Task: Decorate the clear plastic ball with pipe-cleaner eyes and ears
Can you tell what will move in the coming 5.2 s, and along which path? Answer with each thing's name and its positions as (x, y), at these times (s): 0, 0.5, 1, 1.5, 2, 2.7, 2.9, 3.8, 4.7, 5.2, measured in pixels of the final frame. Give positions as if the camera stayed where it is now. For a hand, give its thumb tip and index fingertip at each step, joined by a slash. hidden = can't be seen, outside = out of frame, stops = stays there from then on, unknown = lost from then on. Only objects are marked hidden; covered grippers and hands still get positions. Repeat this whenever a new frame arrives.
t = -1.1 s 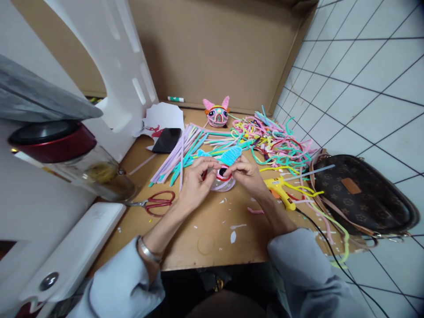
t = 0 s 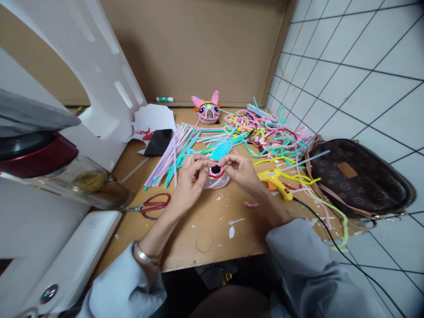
left hand: (209, 168)/(214, 168) (208, 167)/(205, 161) (208, 168)/(206, 164) (208, 168)/(204, 163) (210, 167)/(207, 163) (210, 167)/(210, 166) (211, 167)/(210, 167) (210, 167)/(209, 168) (211, 166)/(203, 164) (211, 167)/(210, 167)
right hand: (224, 169)/(218, 166) (223, 169)/(222, 164) (222, 168)/(226, 162) stops

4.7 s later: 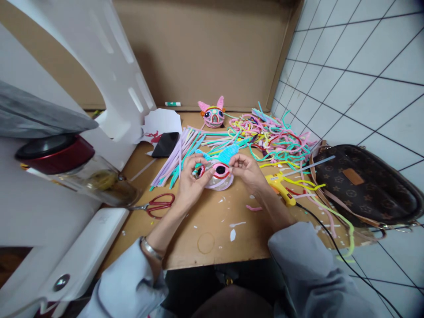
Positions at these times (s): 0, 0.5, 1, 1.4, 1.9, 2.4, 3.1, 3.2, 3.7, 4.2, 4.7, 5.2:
left hand: (214, 169)/(207, 166) (214, 169)/(214, 169) stops

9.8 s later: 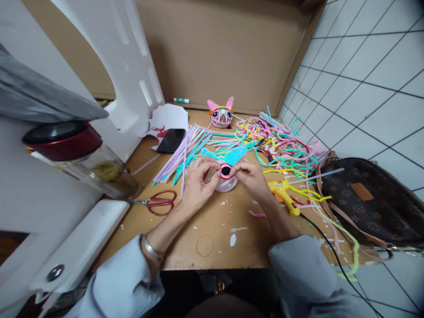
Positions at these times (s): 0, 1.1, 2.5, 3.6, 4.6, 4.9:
right hand: (233, 173)/(229, 177) (234, 172)/(231, 174) (234, 172)/(227, 170) (235, 172)/(223, 173) (236, 173)/(243, 164) (235, 172)/(240, 168)

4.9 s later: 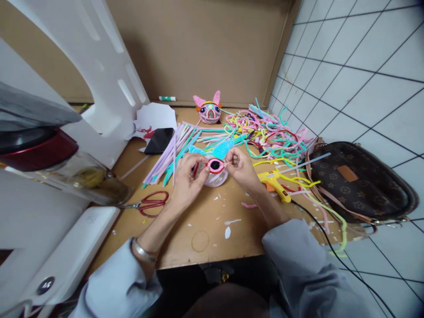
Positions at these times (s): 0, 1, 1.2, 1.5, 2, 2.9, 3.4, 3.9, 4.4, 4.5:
right hand: (225, 166)/(229, 161) (223, 165)/(228, 160) (223, 165)/(229, 161) (221, 163)/(228, 159) (223, 166)/(228, 160) (229, 156)/(227, 153) (225, 164)/(218, 162) (214, 168)/(211, 163) stops

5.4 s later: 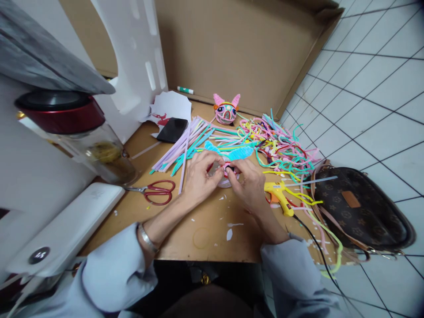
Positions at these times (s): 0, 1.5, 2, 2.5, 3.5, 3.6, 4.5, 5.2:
right hand: (228, 168)/(227, 168) (229, 168)/(230, 175) (229, 167)/(230, 176) (238, 173)/(229, 172) (229, 171)/(228, 171) (230, 171)/(229, 172) (237, 169)/(234, 169) (234, 170)/(232, 176)

